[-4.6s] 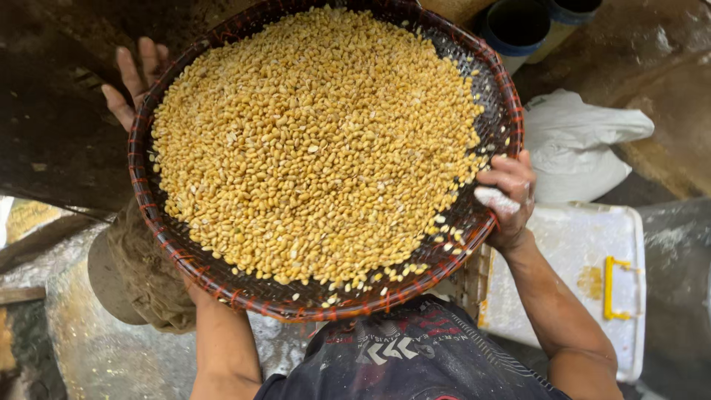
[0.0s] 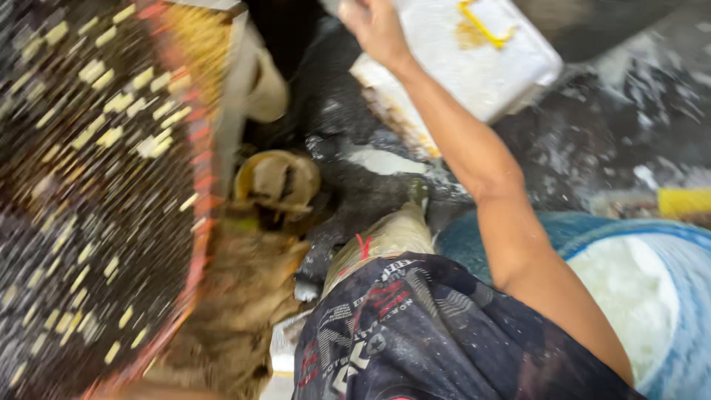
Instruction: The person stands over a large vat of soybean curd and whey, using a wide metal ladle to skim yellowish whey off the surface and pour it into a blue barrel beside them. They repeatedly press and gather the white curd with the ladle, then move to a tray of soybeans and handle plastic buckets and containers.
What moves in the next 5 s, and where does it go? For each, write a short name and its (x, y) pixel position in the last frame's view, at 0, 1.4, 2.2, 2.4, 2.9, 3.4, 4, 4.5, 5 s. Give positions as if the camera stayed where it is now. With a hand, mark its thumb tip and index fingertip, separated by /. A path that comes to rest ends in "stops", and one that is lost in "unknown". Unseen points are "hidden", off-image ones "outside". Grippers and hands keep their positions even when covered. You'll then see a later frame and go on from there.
round woven basket with red rim: (94, 200) hidden hidden hidden hidden hidden (126, 256) stops
white plastic tub with yellow handle: hidden (418, 110) (511, 129) (543, 130) (546, 133) (545, 137) (532, 128) (514, 127) (514, 99)
left hand: (40, 354)/(27, 356) (337, 200)/(327, 200) (422, 171)/(408, 175) (446, 158)/(432, 162) (432, 128)/(426, 134) (341, 156)/(332, 163) (349, 194)/(349, 199) (337, 260)/(341, 264) (333, 204)/(335, 214)

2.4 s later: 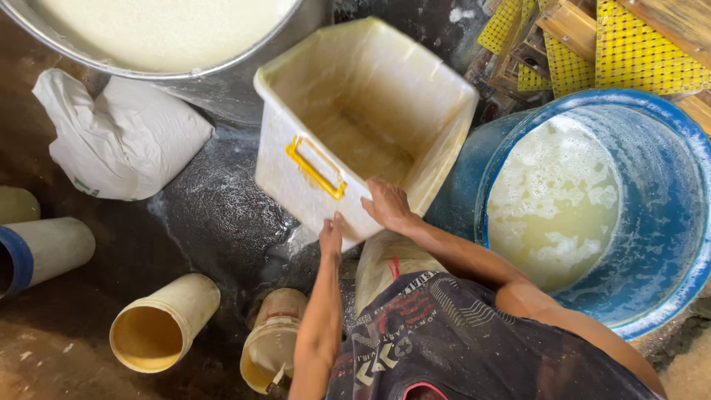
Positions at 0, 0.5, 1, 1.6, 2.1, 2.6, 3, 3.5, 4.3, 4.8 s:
white plastic tub with yellow handle: (362, 133) (367, 120) (370, 123) (355, 131) (345, 159) (320, 152) hidden hidden (274, 247) (274, 247)
empty white bucket with yellow-stained interior: (163, 324) (163, 324) (163, 324) (163, 324) (163, 324) (163, 324) (163, 324) (163, 324) (159, 323) (195, 282)
left hand: (339, 211)/(336, 215) (305, 207)/(307, 206) (284, 298)/(286, 302) (322, 302)/(326, 300) (373, 344)/(379, 340) (323, 322)/(333, 318) (227, 281)/(239, 281) (198, 263)/(217, 270) (190, 302)/(211, 294) (241, 256)/(246, 255)
right hand: (361, 201)/(370, 191) (348, 189)/(353, 182) (379, 159)/(385, 151) (377, 169)/(380, 164) (307, 226)/(305, 221) (267, 202)/(268, 202) (164, 167)/(169, 167) (166, 153)/(159, 136) (169, 211)/(174, 206) (132, 268)/(134, 266)

